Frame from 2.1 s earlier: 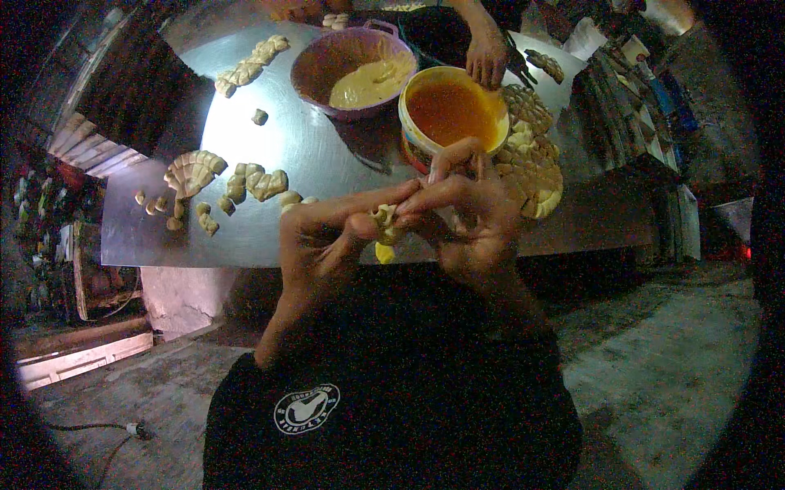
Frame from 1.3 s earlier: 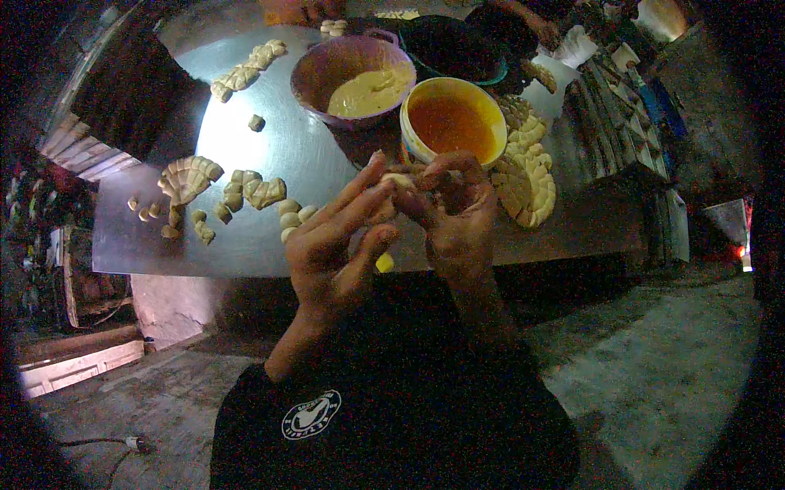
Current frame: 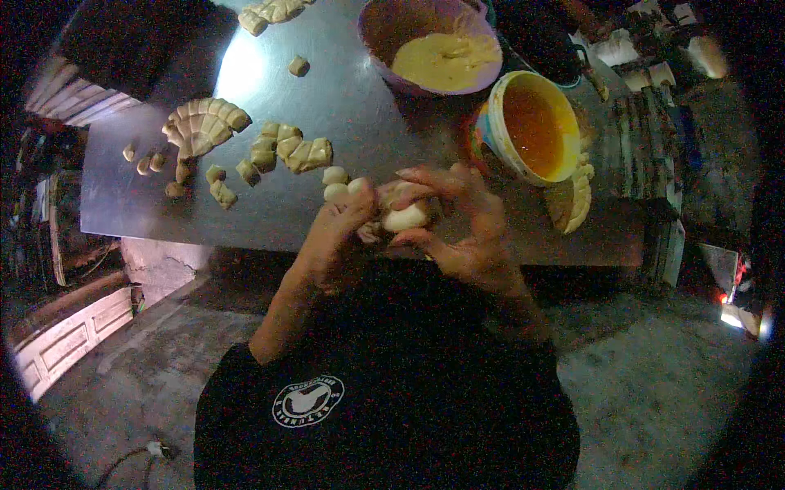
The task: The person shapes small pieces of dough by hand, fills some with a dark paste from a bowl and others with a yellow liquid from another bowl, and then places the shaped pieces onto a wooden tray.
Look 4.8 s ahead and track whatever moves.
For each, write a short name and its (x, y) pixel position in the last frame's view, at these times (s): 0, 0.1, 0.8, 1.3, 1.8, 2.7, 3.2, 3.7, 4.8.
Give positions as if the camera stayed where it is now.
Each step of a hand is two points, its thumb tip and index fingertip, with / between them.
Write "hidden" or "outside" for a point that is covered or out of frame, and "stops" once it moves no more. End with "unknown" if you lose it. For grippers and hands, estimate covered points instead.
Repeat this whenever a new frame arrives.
small filled dough ball: (405, 219) (372, 215) (359, 174) stops
pale dough piece: (248, 173) (248, 173) (248, 173) (235, 181) (447, 203) (490, 132) (531, 98) (556, 77) (525, 223)
left hand: (379, 190)/(404, 201) (361, 201)/(372, 214) (291, 185)/(295, 182) (223, 217)/(221, 208) (427, 200)/(419, 181) (436, 141)/(433, 105) (407, 129)/(422, 112) (434, 142)/(444, 132) (513, 212)/(509, 204)
right hand: (392, 245)/(402, 183) (364, 234)/(377, 190) (366, 167)/(365, 156) (238, 184)/(238, 179) (443, 207)/(445, 183) (537, 149)/(534, 123) (526, 61)/(529, 64) (561, 60)/(542, 62) (521, 255)/(531, 244)

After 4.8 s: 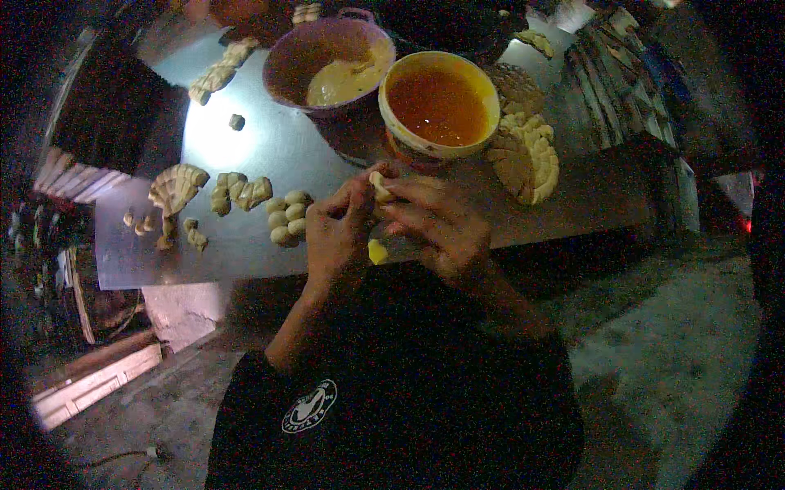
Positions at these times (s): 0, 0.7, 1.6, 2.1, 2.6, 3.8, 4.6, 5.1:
pale dough piece: (380, 186) (282, 246) (320, 224) hidden hidden hidden hidden (315, 225)
pale dough piece: (263, 187) (263, 187) (263, 187) (266, 185) (265, 242) hidden (276, 60) (389, 41)
left hand: (367, 181)/(383, 177) (295, 225)/(307, 214) (258, 237)/(268, 232) (261, 211)/(247, 184) (286, 207)/(301, 201) (281, 131)/(301, 98) (285, 113)/(281, 98) (277, 129)/(284, 126)
right hand: (399, 222)/(384, 205) (286, 256)/(273, 217) (332, 224)/(335, 213) (278, 191)/(280, 177) (295, 257)/(282, 235) (321, 124)/(328, 104) (295, 83)/(291, 74) (399, 18)/(421, 28)

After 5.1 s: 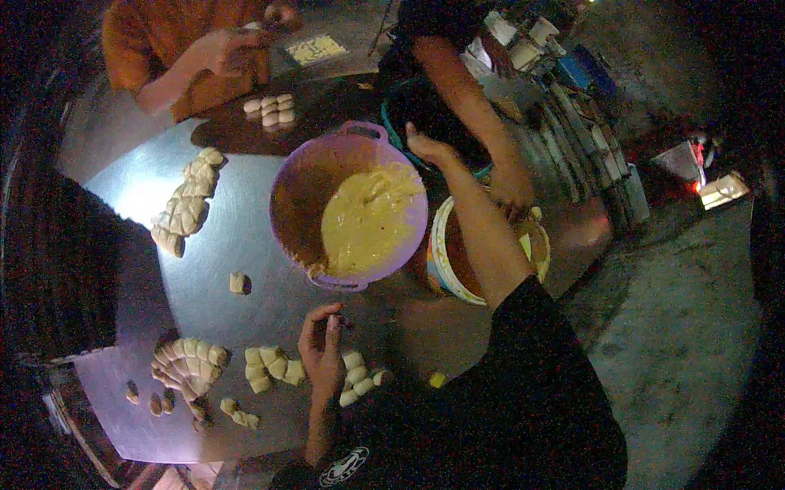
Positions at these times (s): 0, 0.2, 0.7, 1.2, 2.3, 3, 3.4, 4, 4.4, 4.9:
pale dough piece: (421, 172) (431, 153) (421, 340) (536, 413) (400, 440) (381, 362) (380, 369) stops
irregular dough piece: (245, 419) (245, 419) (245, 419) (245, 419) (245, 419) (245, 419) (250, 420) (353, 402) (491, 390) (430, 299)
left hand: (334, 317)/(337, 308) (334, 320)/(338, 310) (388, 343)/(407, 329) (526, 418)/(509, 380) (379, 421)/(392, 410) (331, 394)/(332, 384) (237, 427)/(236, 412) (341, 424)/(329, 421) (490, 441)/(474, 380) (432, 347)/(386, 286)
right hand: (407, 122)/(422, 126) (427, 120)/(433, 126) (441, 335)/(433, 287) (525, 411)/(536, 408) (405, 452)/(387, 428) (390, 360)/(386, 347) (285, 414)/(267, 416) (362, 414)/(346, 393) (502, 412)/(499, 376) (464, 279)/(442, 246)

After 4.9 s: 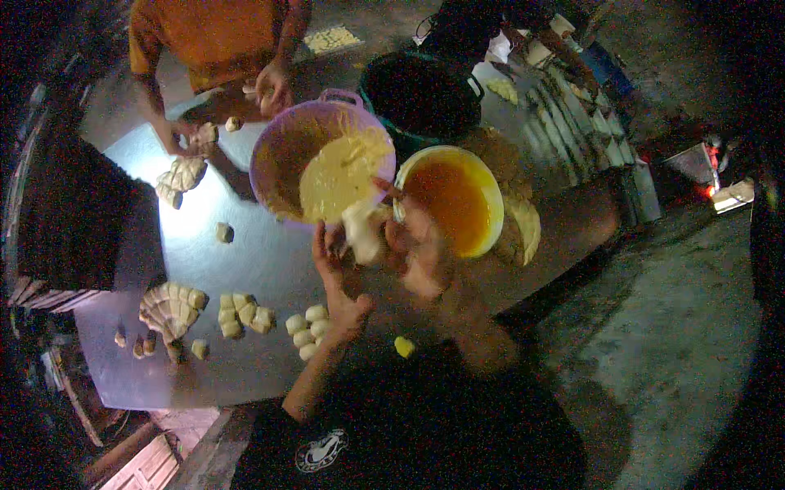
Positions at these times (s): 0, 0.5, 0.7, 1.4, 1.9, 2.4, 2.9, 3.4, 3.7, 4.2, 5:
irregular dough piece: (364, 232) (410, 143) (420, 126) (411, 304) (422, 380) (359, 406) (293, 358) (353, 294) (341, 305) hidden hidden
batch of shaped dough balls: (308, 331) (308, 331) (308, 331) (308, 331) (308, 331) (308, 331) (308, 331) (308, 331) (308, 331) (304, 334) (282, 327)
left hand: (365, 282)/(334, 227) (289, 286)/(295, 279) (306, 270)/(312, 261) (403, 333)/(400, 295) (413, 375)/(411, 353) (364, 402)/(368, 387) (278, 347)/(301, 350) (309, 305)/(314, 294) (320, 308)/(320, 306) (307, 334)/(295, 308) (262, 296)/(263, 289)
right hand: (392, 208)/(376, 180) (399, 97)/(405, 97) (413, 103)/(414, 113) (432, 331)/(421, 294) (445, 397)/(440, 400) (374, 413)/(363, 400) (285, 372)/(271, 337) (353, 299)/(353, 288) (339, 302)/(335, 296) (332, 358)/(299, 326) (277, 283)/(278, 312)

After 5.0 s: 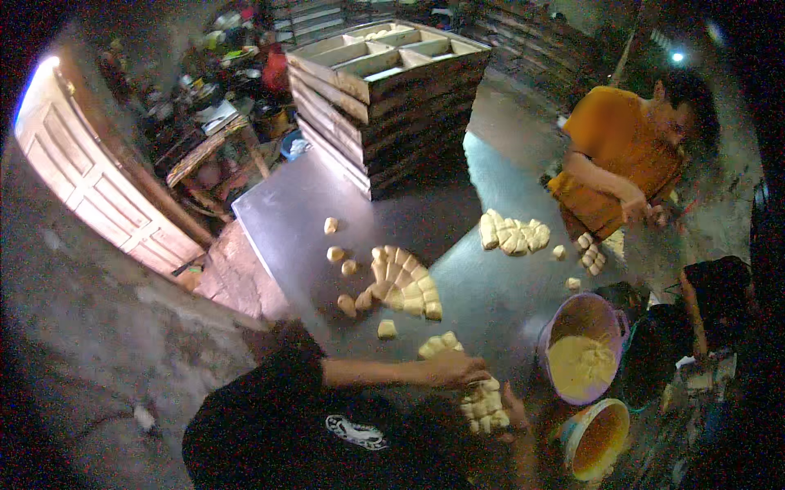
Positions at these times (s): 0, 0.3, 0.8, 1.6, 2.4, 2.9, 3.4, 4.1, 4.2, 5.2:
batch of shaped dough balls: (483, 404) (412, 309) (357, 42) (361, 54) (361, 58) (350, 62) (356, 57) hidden hidden hidden
small dough scrap: (347, 305) (347, 305) (347, 305) (347, 305) (347, 305) (347, 305) (347, 305) (347, 305) (347, 305) (334, 286)
left hand: (478, 369)/(476, 364) (377, 238)/(393, 243) (292, 147)/(301, 155) (360, 77)/(367, 75) (358, 76)/(361, 76) (360, 75)/(366, 75) (353, 80)/(360, 71) (334, 280)/(345, 277) (340, 292)/(352, 288) (331, 282)/(339, 277)
right hand: (502, 379)/(473, 388) (467, 305)/(423, 304) (393, 28)/(379, 37) (397, 71)/(398, 64) (401, 72)/(396, 66) (378, 75)/(386, 76) (385, 72)/(385, 65) (388, 347)/(401, 344) (391, 337)/(405, 335) (379, 300)/(381, 290)

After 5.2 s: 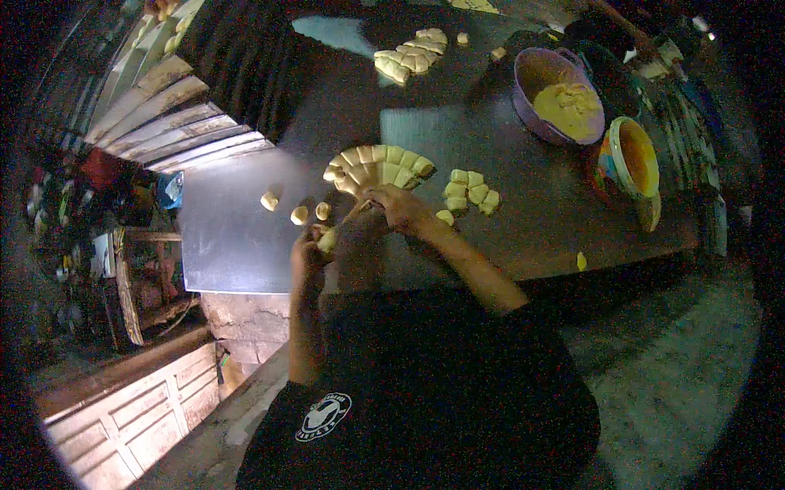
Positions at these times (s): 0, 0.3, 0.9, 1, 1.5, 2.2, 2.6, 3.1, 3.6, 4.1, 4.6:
stretchy dough strip: (365, 203) (409, 241) (431, 272) (457, 258) (474, 245) (384, 241) stops
pale dough chunk: (489, 201) (489, 201) (489, 201) (489, 201) (489, 201) (470, 182) (545, 217) (532, 213) (517, 229) (507, 240) hidden
left hand: (322, 240)/(321, 229) (260, 226)/(254, 221) (379, 276)/(390, 265) (374, 273)/(381, 251) (396, 248)/(404, 238) (462, 202)/(452, 174) (503, 228)/(503, 196) (392, 234)/(390, 210) (360, 198)/(357, 176) (301, 262)/(297, 256) (331, 176)/(323, 168)
right hand: (373, 208)/(364, 199) (429, 243)/(422, 228) (444, 273)/(439, 263) (468, 267)/(458, 257) (534, 241)/(519, 240) (468, 192)/(471, 178) (558, 201)/(538, 202) (535, 208)/(544, 194) (406, 187)/(411, 174) (522, 245)/(521, 229) (482, 205)/(483, 196)

